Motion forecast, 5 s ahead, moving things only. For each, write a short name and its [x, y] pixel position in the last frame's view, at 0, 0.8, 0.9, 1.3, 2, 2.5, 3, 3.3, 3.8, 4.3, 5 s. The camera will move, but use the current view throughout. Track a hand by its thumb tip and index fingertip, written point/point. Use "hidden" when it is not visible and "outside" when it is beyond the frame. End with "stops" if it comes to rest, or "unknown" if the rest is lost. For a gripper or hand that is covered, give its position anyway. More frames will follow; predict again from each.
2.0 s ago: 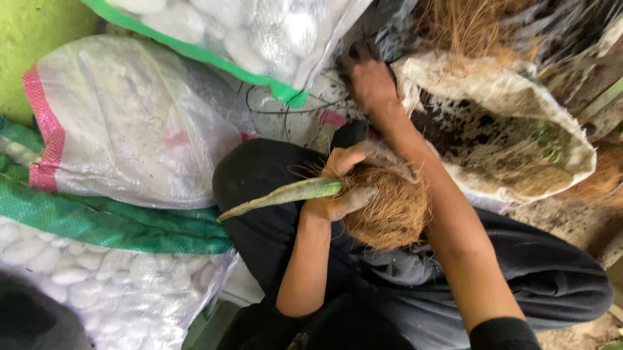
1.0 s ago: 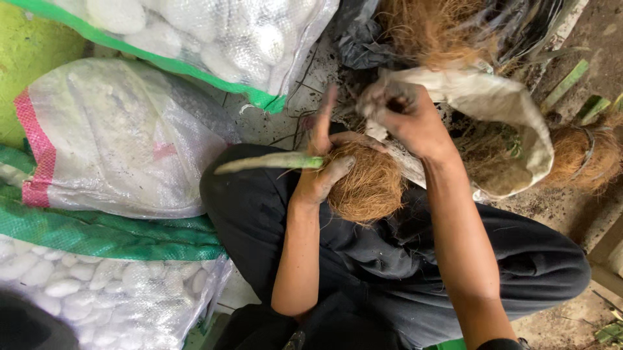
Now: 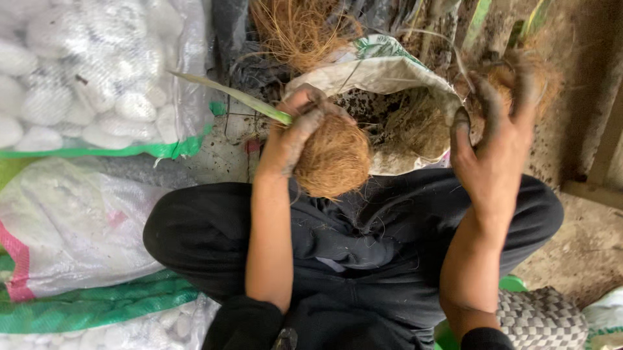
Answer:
coir-wrapped plant ball with green leaf: [330, 157] [335, 151] [336, 152] [345, 164] [365, 147] [387, 132] [379, 143] [383, 148] [377, 142] [374, 163] [329, 123]
gray tying string: [409, 34] [379, 115] [383, 107] [367, 91] [402, 88] [398, 100] [393, 112] [385, 117] [378, 123] [382, 121] [351, 162]
left hand: [319, 115]/[327, 113] [324, 110]/[324, 96] [324, 108]/[324, 94] [336, 119]/[345, 120] [331, 92]/[326, 82] [392, 136]/[365, 85] [388, 137]/[379, 102] [377, 124]/[379, 103] [357, 110]/[367, 97] [344, 123]/[356, 129] [311, 95]/[324, 94]
right hand: [460, 108]/[473, 82] [417, 122]/[416, 125] [432, 119]/[430, 122] [398, 110]/[395, 114] [408, 113]/[406, 103] [442, 127]/[442, 114] [415, 126]/[410, 122] [406, 134]/[406, 129] [402, 128]/[403, 130] [407, 103]/[408, 107] [369, 167]/[362, 167]

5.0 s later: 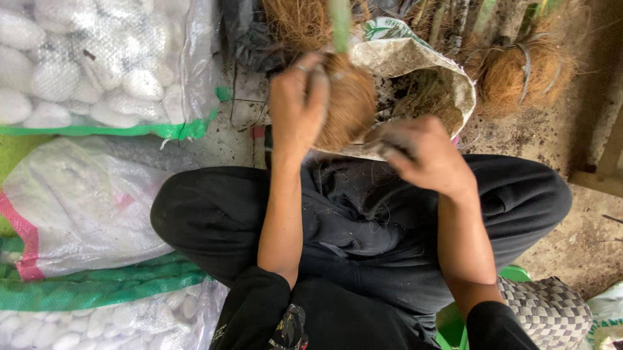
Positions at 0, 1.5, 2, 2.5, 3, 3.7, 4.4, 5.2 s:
coir-wrapped plant ball with green leaf: [339, 102] [354, 115] [369, 141] [362, 148] [351, 113] [339, 74] [377, 85] [372, 87]
gray tying string: [360, 142] [383, 146] [381, 147] [380, 148] [365, 109] [343, 115] [390, 96] [385, 98]
left hand: [321, 72]/[334, 72] [341, 82]/[350, 78] [365, 108]/[372, 113] [338, 102]/[344, 60] [305, 76]/[317, 61] [327, 100]/[320, 52] [294, 65]/[338, 51] [362, 91]/[333, 63]
right hand: [380, 145]/[372, 145] [405, 127]/[396, 136] outside [434, 37]/[423, 45] [370, 159]/[370, 140] [388, 94]/[387, 79] [447, 82]/[439, 68] [421, 108]/[420, 96]

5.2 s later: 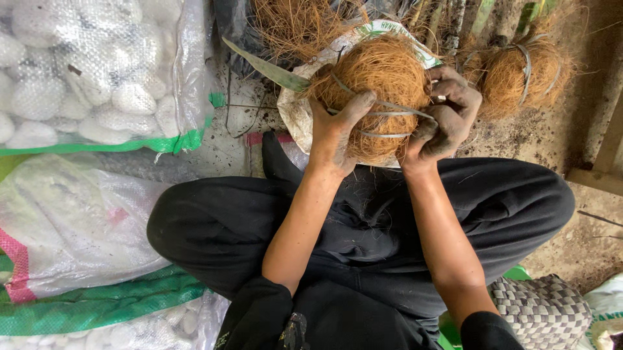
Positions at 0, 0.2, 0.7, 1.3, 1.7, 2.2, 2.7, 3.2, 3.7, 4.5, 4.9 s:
coir-wrapped plant ball with green leaf: [376, 97] [359, 91] [355, 91] [340, 76] [361, 96] [373, 112] [376, 121] [406, 88] [364, 92] [393, 70] [353, 85]
gray tying string: [389, 109] [393, 100] [380, 88] [375, 81] [397, 109] [404, 121] [406, 125] [430, 105] [388, 100] [412, 96] [383, 105]
left hand: [366, 102]/[334, 71] [352, 101]/[325, 63] [348, 122]/[318, 66] [356, 113]/[330, 77] [367, 129]/[346, 77] [358, 142]/[345, 84] [354, 155]/[343, 83] [359, 141]/[322, 66] [362, 113]/[346, 66] [341, 125]/[331, 61] [364, 119]/[308, 61]
right hand: [429, 120]/[426, 107] [490, 77]/[476, 84] [375, 87]/[376, 62] [376, 156]/[368, 156] [436, 71]/[431, 90] [457, 39]/[452, 61] [422, 52]/[419, 68] [470, 54]/[459, 58] [425, 89]/[419, 90] [455, 78]/[452, 78] [392, 113]/[394, 110]

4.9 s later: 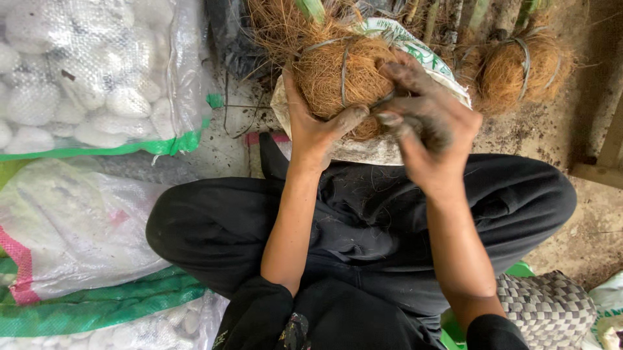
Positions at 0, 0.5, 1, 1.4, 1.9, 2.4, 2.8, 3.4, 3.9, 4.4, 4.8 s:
coir-wrapped plant ball with green leaf: [346, 83] [366, 91] [353, 91] [349, 90] [360, 98] [370, 104] [358, 95] [379, 102] [424, 125] [551, 61] [519, 14]
gray tying string: [375, 102] [393, 107] [381, 104] [376, 100] [385, 116] [394, 123] [385, 112] [403, 114] [428, 130] [550, 54] [513, 12]
left hand: [357, 116]/[301, 59] [377, 123]/[336, 55] [366, 115]/[322, 55] [358, 114]/[308, 56] [374, 121]/[308, 57] [378, 127]/[338, 56] [373, 117]/[323, 56] [401, 142]/[324, 58] [407, 154]/[388, 84] [521, 81]/outside [517, 20]/outside
right hand: [383, 110]/[385, 107] [416, 90]/[416, 84] [388, 114]/[402, 99] [386, 104]/[392, 94] [402, 119]/[400, 110] [399, 130]/[413, 118] [403, 111]/[419, 105] [417, 137]/[441, 81] [435, 149]/[466, 99] [570, 87]/[610, 33] [538, 20]/outside

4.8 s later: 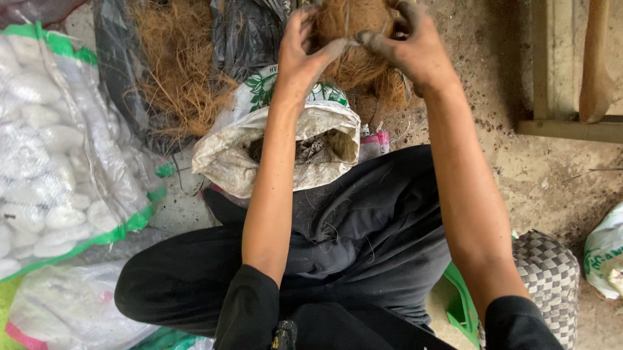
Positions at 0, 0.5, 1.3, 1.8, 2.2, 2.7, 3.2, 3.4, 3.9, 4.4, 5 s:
coir-wrapped plant ball with green leaf: [354, 34] [349, 58] [374, 69] [352, 81] [341, 95] [314, 106] [309, 74] [328, 40] [330, 34] [337, 43] [337, 43]
gray tying string: [349, 34] [340, 65] [371, 79] [350, 88] [348, 92] [318, 98] [308, 69] [323, 38] [318, 30] [313, 21] hidden
long snake plant leaf cutting: hidden hidden hidden hidden hidden [328, 0] outside outside outside [255, 30] [231, 109]
white woven sack of soil: [277, 141] [277, 141] [277, 141] [277, 141] [277, 141] [277, 141] [277, 141] [277, 141] [277, 141] [277, 141] [287, 119]
left hand: [350, 41]/outside [365, 75]/[314, 29] [393, 90]/[335, 47] [365, 93]/[313, 67] [348, 100]/[304, 77] [319, 108]/[268, 93] [315, 76]/[266, 46] [334, 38]/[291, 3] [340, 20]/outside [292, 83]/[299, 66] [249, 142]/[255, 140]
right hand: [365, 37]/outside [358, 65]/[376, 27] [391, 78]/[407, 37] [364, 84]/[376, 43] [351, 16]/[351, 16] [314, 40]/[333, 29] [347, 1]/[344, 3] outside [337, 18]/[333, 10] [297, 118]/[297, 92] [283, 131]/[288, 103]

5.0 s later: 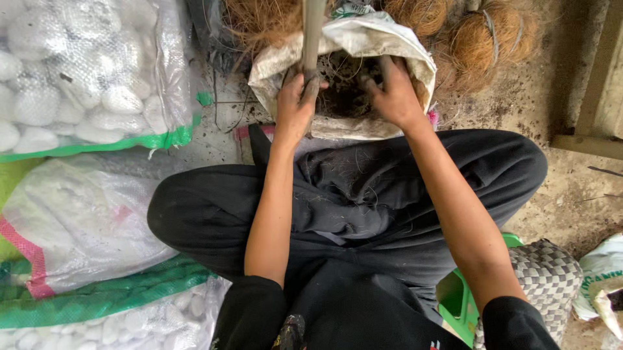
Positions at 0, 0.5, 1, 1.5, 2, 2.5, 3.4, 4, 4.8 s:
long snake plant leaf cutting: [311, 44] [283, 58] [276, 51] [281, 52] [309, 56] [326, 52] [317, 46] [324, 48] [327, 45]
white woven sack of soil: [343, 78] [332, 85] [332, 77] [338, 76] [351, 80] [349, 83] [352, 74] stops
left hand: [319, 84]/[323, 85] [297, 76]/[308, 74] [294, 76]/[307, 74] [300, 80]/[311, 75] [326, 86]/[337, 74] [344, 87]/[353, 75] [342, 75]/[355, 64] [339, 67]/[350, 50] [340, 64]/[351, 50]
right hand: [357, 81]/[370, 53] [316, 109]/[311, 81] [291, 51]/[311, 21] [311, 93]/[337, 50] [341, 114]/[346, 75] [343, 91]/[345, 89] [383, 60]/[379, 70] [363, 86]/[371, 62] [348, 114]/[351, 81]

